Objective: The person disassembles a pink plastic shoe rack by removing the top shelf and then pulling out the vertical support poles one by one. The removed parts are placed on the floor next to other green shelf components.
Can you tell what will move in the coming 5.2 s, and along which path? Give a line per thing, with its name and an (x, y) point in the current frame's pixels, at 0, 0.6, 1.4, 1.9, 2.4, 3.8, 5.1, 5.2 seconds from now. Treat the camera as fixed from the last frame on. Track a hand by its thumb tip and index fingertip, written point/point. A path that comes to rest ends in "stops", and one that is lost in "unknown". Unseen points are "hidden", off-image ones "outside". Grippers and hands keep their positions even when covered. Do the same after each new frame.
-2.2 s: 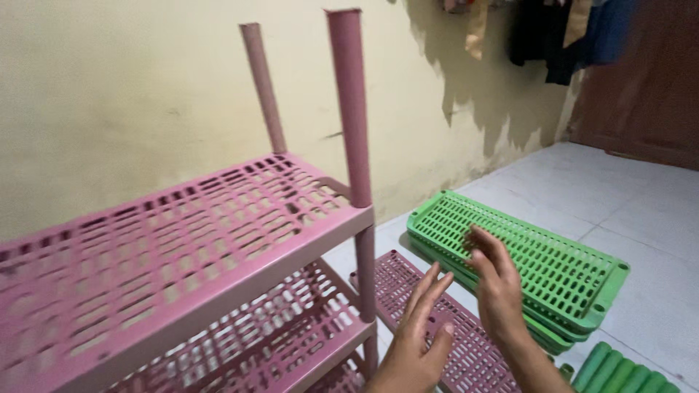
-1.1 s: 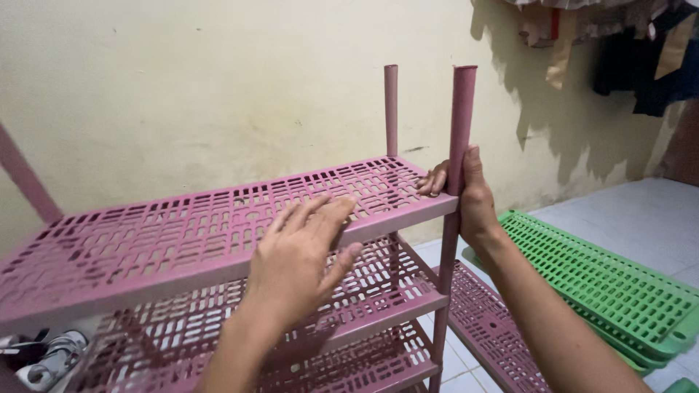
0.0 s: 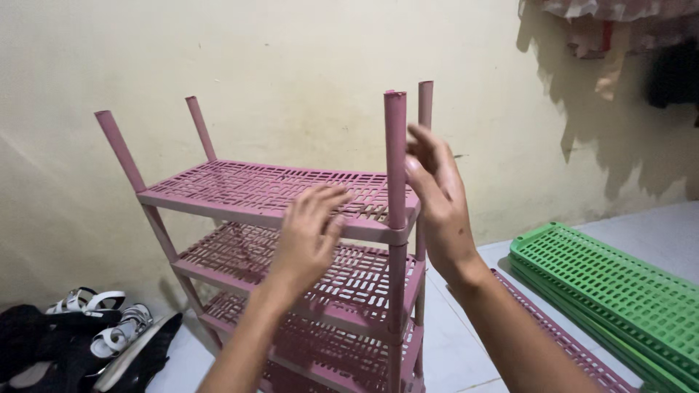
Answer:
pink plastic shoe rack: (300, 278) (289, 271) (292, 267) (292, 270) (290, 269) stops
left hand: (345, 217)/(346, 194) (404, 244)/(389, 225) (407, 234)/(390, 221) (407, 235)/(396, 220) (405, 232)/(392, 221) (407, 234)/(399, 210) (408, 234)/(401, 208) (411, 233)/(399, 200)
right hand: (413, 163)/(410, 130) (381, 103)/(377, 146) (354, 128)/(373, 104) (391, 87)/(404, 136) (369, 136)/(380, 111) (362, 105)/(375, 118) (385, 75)/(392, 121) (393, 70)/(406, 122)

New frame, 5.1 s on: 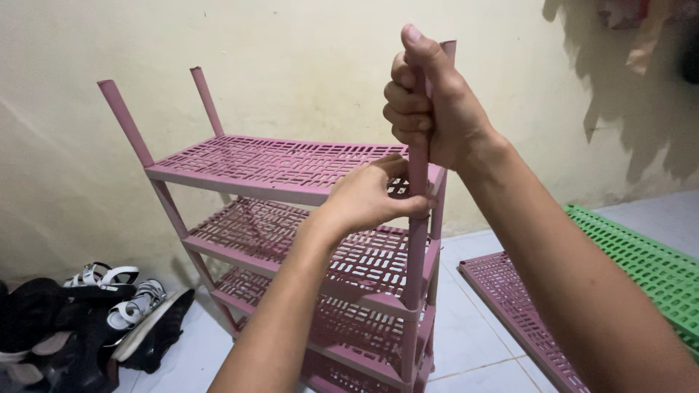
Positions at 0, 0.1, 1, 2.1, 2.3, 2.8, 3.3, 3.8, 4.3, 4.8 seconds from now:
right hand: (416, 31)/(420, 86) (426, 24)/(436, 87) (401, 64)/(414, 100) (402, 73)/(401, 95) (418, 60)/(424, 109) (412, 94)/(397, 89) (399, 67)/(411, 99) (412, 82)/(397, 95) (395, 72)/(410, 89) (415, 55)/(419, 103)

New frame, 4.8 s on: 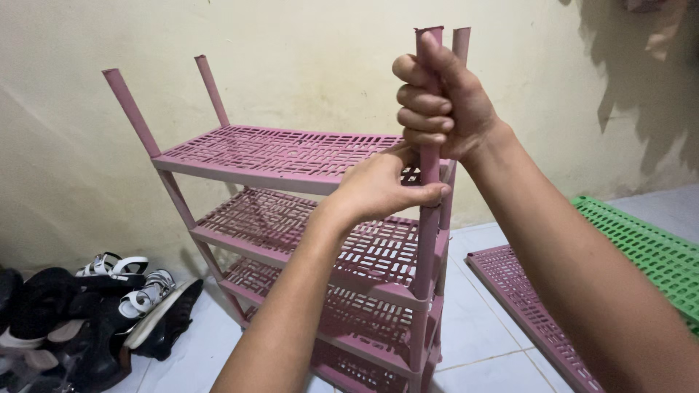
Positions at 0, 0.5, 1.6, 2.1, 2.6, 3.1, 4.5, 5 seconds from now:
right hand: (426, 35)/(430, 86) (397, 77)/(415, 57) (412, 71)/(431, 33) (431, 31)/(423, 75) (428, 45)/(413, 81) (399, 68)/(415, 56) (407, 44)/(418, 81) (443, 26)/(412, 73)

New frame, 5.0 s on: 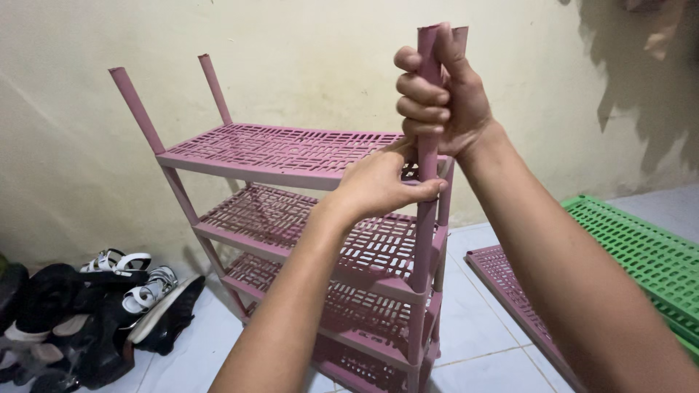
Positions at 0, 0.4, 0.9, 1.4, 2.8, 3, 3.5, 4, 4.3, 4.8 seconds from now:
right hand: (448, 23)/(418, 70) (384, 68)/(422, 35) (428, 33)/(428, 75) (440, 40)/(409, 71) (423, 52)/(421, 43) (393, 45)/(414, 35) (459, 18)/(441, 72) (436, 49)/(411, 54) (404, 50)/(416, 56) (442, 29)/(439, 77)

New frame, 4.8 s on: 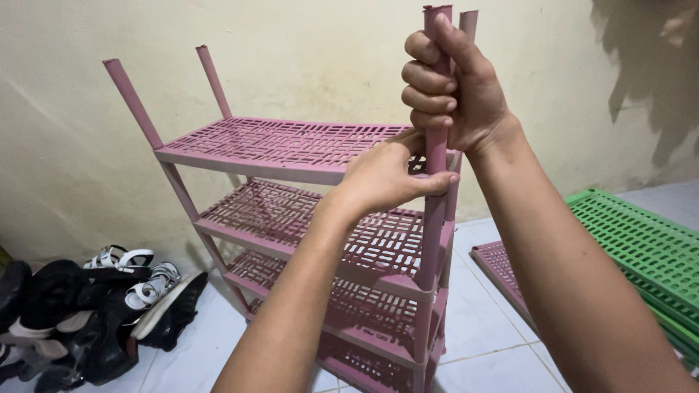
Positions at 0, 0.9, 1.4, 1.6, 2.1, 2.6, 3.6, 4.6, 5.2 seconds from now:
right hand: (448, 16)/(444, 67) (413, 43)/(423, 67) (440, 36)/(413, 60) (423, 57)/(425, 34) (402, 48)/(414, 60) (451, 17)/(433, 65) (463, 12)/(437, 69) (413, 42)/(416, 60) (436, 31)/(410, 68)

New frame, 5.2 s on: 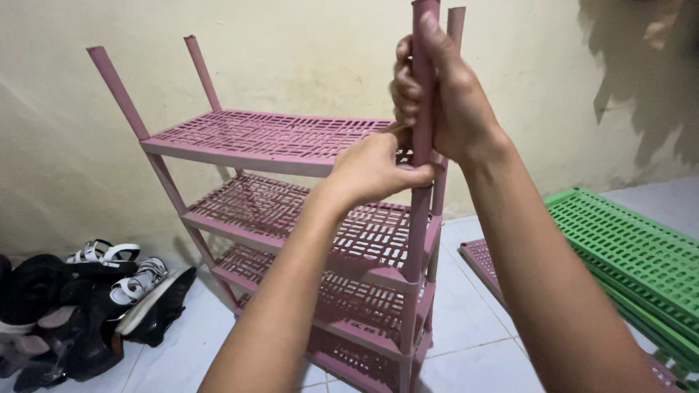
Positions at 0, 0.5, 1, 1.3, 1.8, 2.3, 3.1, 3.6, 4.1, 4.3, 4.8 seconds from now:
right hand: (428, 25)/(402, 63) (393, 36)/(404, 37) outside/(441, 70) (448, 23)/(412, 50) (415, 17)/(406, 46) outside/(426, 56) outside/(427, 71) (445, 39)/(416, 31) (414, 20)/(402, 42) outside/(415, 59) (460, 16)/(406, 28)

